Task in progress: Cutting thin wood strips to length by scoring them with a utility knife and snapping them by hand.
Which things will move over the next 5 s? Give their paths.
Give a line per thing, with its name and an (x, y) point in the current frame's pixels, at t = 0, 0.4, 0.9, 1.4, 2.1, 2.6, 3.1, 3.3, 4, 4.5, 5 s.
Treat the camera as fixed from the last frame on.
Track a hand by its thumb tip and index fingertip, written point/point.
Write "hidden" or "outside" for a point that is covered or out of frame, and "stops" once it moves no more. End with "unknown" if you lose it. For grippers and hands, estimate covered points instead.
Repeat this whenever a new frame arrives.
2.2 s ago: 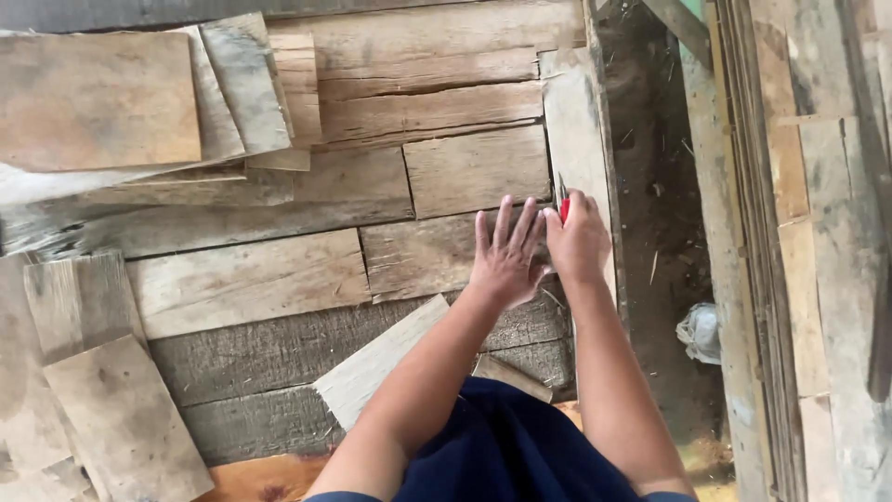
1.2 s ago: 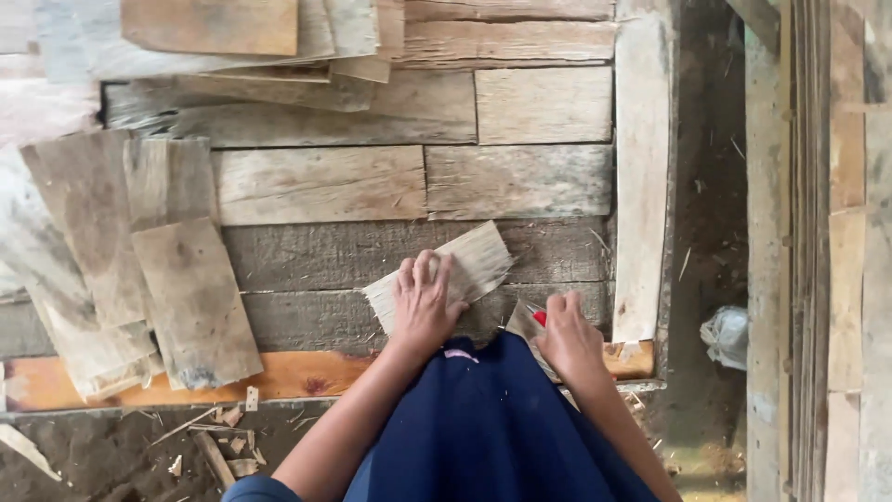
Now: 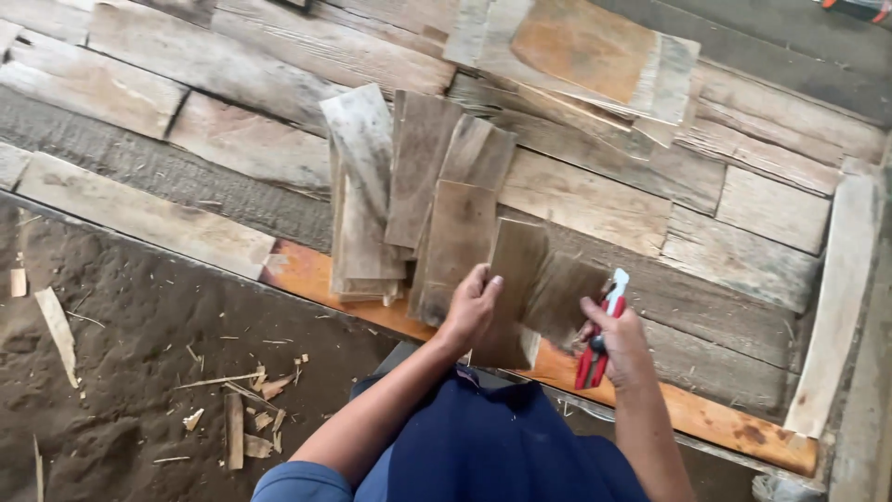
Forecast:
red utility knife: (599, 335) (588, 332) (656, 327) (596, 267) (487, 255) (421, 212) (470, 190) (470, 182) (471, 198) (470, 211) (454, 215)
pale wood strip with jagged end: (511, 293) (498, 286) (618, 279) (645, 276) stops
small short wood offcut: (564, 298) (546, 290) (626, 279) (661, 289) stops
bundle of thin wood strips: (383, 195) (383, 195) (383, 195) (383, 195) (391, 207) (341, 190) (275, 183) (289, 168) (330, 138) (331, 159) (322, 154)
tan wood strip with dark-stained end: (456, 251) (456, 251) (456, 251) (456, 251) (436, 266) (372, 247) (342, 225) (356, 221) (381, 207) (382, 218) (373, 212)
left hand: (498, 281)/(505, 273) (480, 263)/(488, 254) (430, 248)/(425, 224) (365, 218)/(337, 206) (395, 238)/(384, 231) (363, 242)/(364, 228) (291, 230)/(296, 219) (305, 216)/(308, 202) (325, 200)/(343, 187) (329, 216)/(344, 204) (325, 210)/(341, 199)
right hand: (585, 298)/(595, 311) (568, 297)/(580, 313) (642, 292)/(657, 302) (577, 243)/(584, 232) (455, 234)/(485, 226) (390, 229)/(415, 195) (459, 185)/(467, 159) (460, 179)/(467, 153) (472, 196)/(473, 163) (467, 211)/(471, 178) (463, 205)/(456, 199)

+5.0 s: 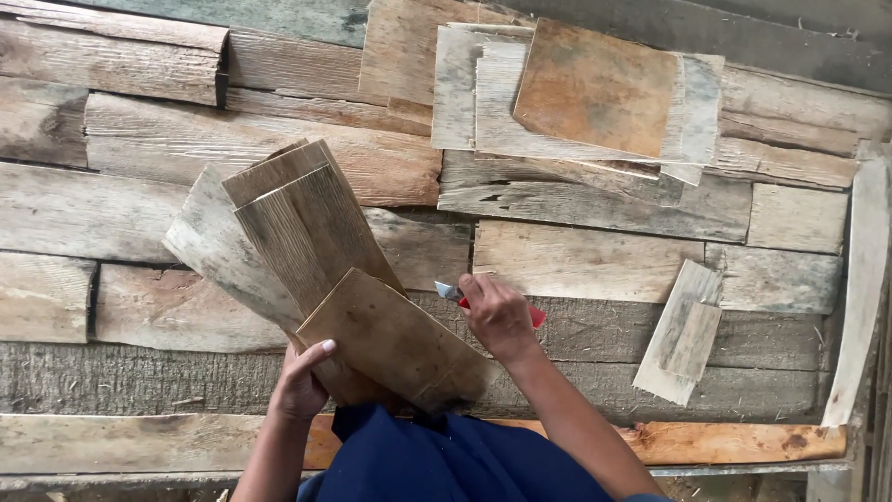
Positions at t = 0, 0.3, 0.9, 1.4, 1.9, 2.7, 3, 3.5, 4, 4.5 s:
red utility knife: (471, 300) (466, 299) (476, 301) (493, 305) (655, 360) (766, 308) (753, 297) (740, 313) (739, 321) (703, 334)
pale wood strip with jagged end: (677, 332) (677, 332) (677, 332) (677, 332) (686, 325) (665, 313) stops
small short wood offcut: (693, 340) (693, 340) (693, 340) (693, 340) (703, 354) (680, 323) stops
bundle of thin wood strips: (300, 272) (304, 270) (319, 270) (330, 272) (292, 261) (517, 238) (509, 243) (523, 244) (528, 252) (554, 275)
tan wood strip with dark-stained end: (396, 343) (399, 341) (408, 343) (417, 345) (391, 323) (566, 325) (553, 333) (565, 331) (569, 337) (597, 343)
left hand: (328, 349)/(332, 312) (331, 348)/(332, 309) (340, 347)/(346, 313) (349, 348)/(357, 318) (320, 335)/(326, 307) (532, 311)/(522, 281) (523, 313)/(517, 288) (535, 311)/(526, 285) (542, 317)/(528, 290) (561, 334)/(541, 310)
right hand: (477, 285)/(469, 282) (470, 283)/(465, 283) (479, 294)/(469, 275) (487, 297)/(491, 281) (648, 346)/(665, 331) (765, 313)/(762, 312) (750, 297)/(748, 302) (741, 293)/(739, 296) (739, 299)/(735, 303) (678, 343)/(675, 329)

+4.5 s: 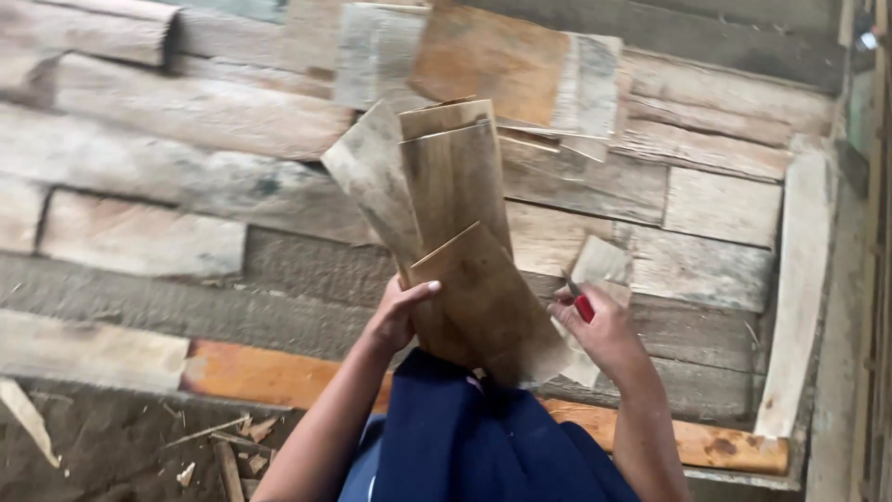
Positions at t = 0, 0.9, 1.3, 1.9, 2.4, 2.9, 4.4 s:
red utility knife: (581, 304) (417, 317) (479, 305) (426, 271) (430, 274) (403, 274) (573, 334)
small short wood offcut: (610, 297) (610, 297) (610, 297) (610, 297) (610, 297) (610, 297) (546, 308)
bundle of thin wood strips: (439, 230) (241, 232) (153, 244) (124, 290) (117, 286) (164, 272) (311, 250)
tan wood strip with dark-stained end: (488, 307) (258, 293) (305, 247) (291, 261) (299, 258) (245, 246) (245, 246)
brown wood strip: hidden hidden (293, 289) (265, 324) (261, 332) (291, 316) (354, 282)
left hand: (439, 287)/(434, 267) (256, 290)/(259, 280) (162, 302)/(186, 286) (144, 351)/(161, 328) (146, 352)/(160, 331) (178, 328)/(192, 314) (296, 315)/(309, 289)
right hand: (552, 310)/(560, 299) (400, 285)/(412, 275) (470, 270)/(485, 257) (409, 246)/(419, 241) (415, 252)/(425, 249) (379, 263)/(389, 257) (544, 308)/(563, 322)

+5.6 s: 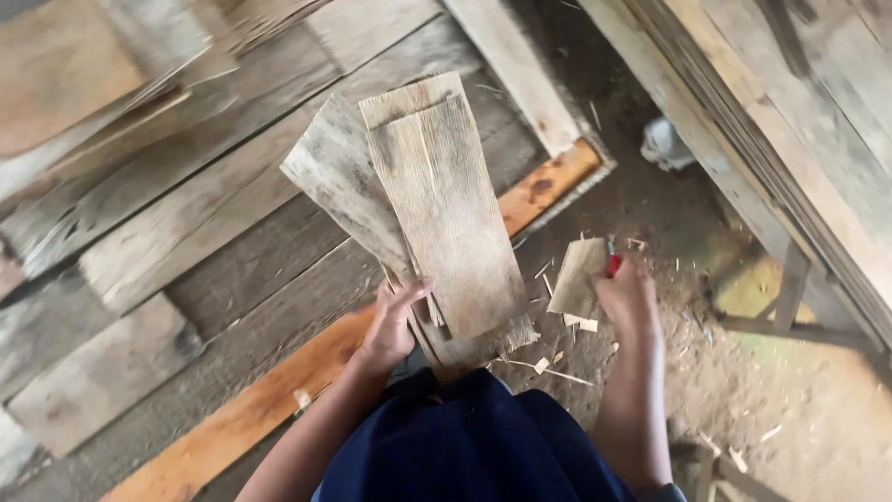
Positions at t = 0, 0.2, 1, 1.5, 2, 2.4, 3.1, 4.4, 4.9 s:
red utility knife: (613, 265) (613, 268) (409, 317) (397, 207) (378, 202) (382, 200) (372, 213) (487, 189) (567, 168)
small short wood offcut: (578, 276) (580, 246) hidden hidden hidden hidden hidden hidden hidden
bundle of thin wood strips: (418, 230) (451, 215) (213, 342) (163, 418) (184, 408) (180, 402) (191, 367) (274, 336) (288, 346)
brown wood strip: (453, 230) (479, 219) (258, 276) (334, 248) stops
pinkish-beige wood strip: hidden hidden hidden (133, 391) (156, 384) (154, 379) (153, 342) (210, 273) (430, 222)
long grey-streaked wood strip: hidden hidden hidden hidden hidden hidden hidden (251, 295) (266, 323)
left hand: (425, 294)/(421, 274) (453, 290)/(445, 269) (246, 384)/(258, 374) (193, 437)/(201, 420) (213, 429)/(216, 419) (213, 429)/(216, 415) (223, 389)/(231, 374) (273, 378)/(285, 345) (292, 395)/(278, 368)
right hand: (592, 277)/(601, 278) (594, 262)/(610, 260) (370, 313)/(371, 291) (361, 201)/(364, 189) (345, 203)/(348, 188) (353, 202)/(359, 184) (346, 228)/(356, 208) (458, 165)/(465, 156) (530, 156)/(544, 147)

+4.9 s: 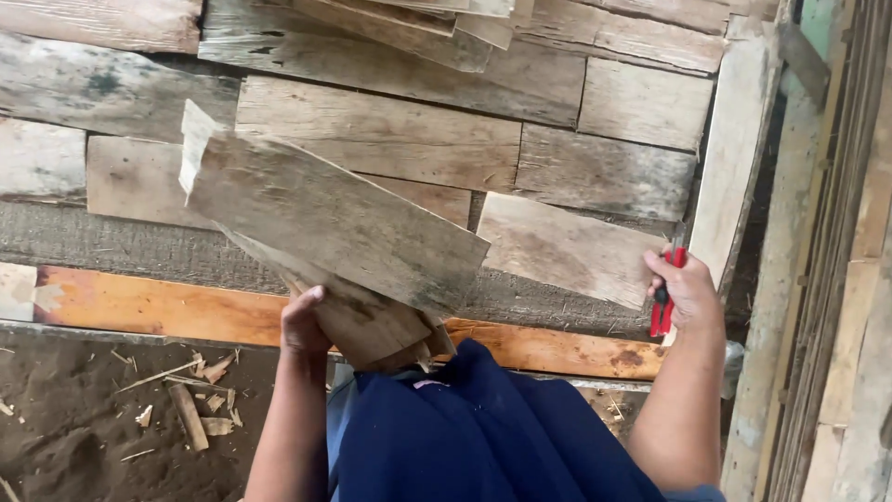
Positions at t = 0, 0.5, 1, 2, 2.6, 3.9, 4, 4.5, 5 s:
red utility knife: (668, 283) (664, 258) (667, 256) (505, 282) (616, 264) (480, 257) (492, 250) (514, 294) (638, 325)
bundle of thin wood strips: (341, 251) (343, 253) (372, 249) (381, 238) (330, 244) (291, 207) (294, 196) (304, 171) (322, 165)
pinkish-beige wood strip: (571, 250) (565, 240) (557, 235) stops
long grey-streaked wood strip: (339, 220) (333, 223) (371, 225) (371, 240) (313, 258) (354, 128) (394, 114) (457, 157) (523, 289)
left hand: (320, 293)/(317, 262) (333, 303)/(326, 266) (357, 293)/(352, 260) (395, 273)/(390, 254) (329, 290)/(336, 259) (289, 223)/(304, 221) (294, 216)/(299, 219) (316, 207)/(267, 160) (487, 345)/(533, 263)
right hand: (646, 253)/(660, 255) (639, 235)/(651, 232) (642, 235)/(655, 229) (472, 277)/(479, 285) (580, 282)/(619, 238) (458, 226)/(465, 220) (473, 219)/(484, 216) (503, 255)/(518, 254) (626, 290)/(632, 302)

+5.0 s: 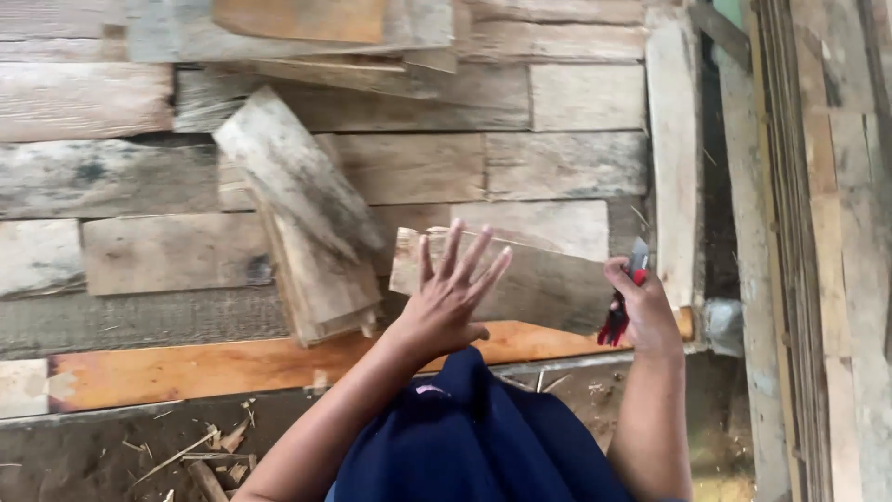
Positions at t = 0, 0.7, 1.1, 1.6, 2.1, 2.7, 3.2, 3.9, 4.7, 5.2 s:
red utility knife: (624, 293) (673, 266) (645, 271) (646, 272) (646, 275) (604, 271) (597, 262) (606, 315) (598, 261) (603, 290)
long grey-streaked wood strip: (509, 279) (551, 273) stops
left hand: (483, 337)/(509, 252) (557, 323)/(575, 257) (563, 317)/(579, 256) (568, 314)/(577, 257) (586, 288)/(584, 236) (583, 296)/(580, 238) (577, 297)/(578, 239) (583, 301)/(581, 242) stops
right hand: (606, 261)/(615, 272) (649, 261)/(652, 253) (636, 267)/(638, 250) (636, 268)/(641, 255) (639, 270)/(644, 255) (603, 279)/(605, 278) (599, 270)/(601, 272) (606, 321)/(609, 329) (595, 265)/(599, 270) (604, 295)/(603, 300)

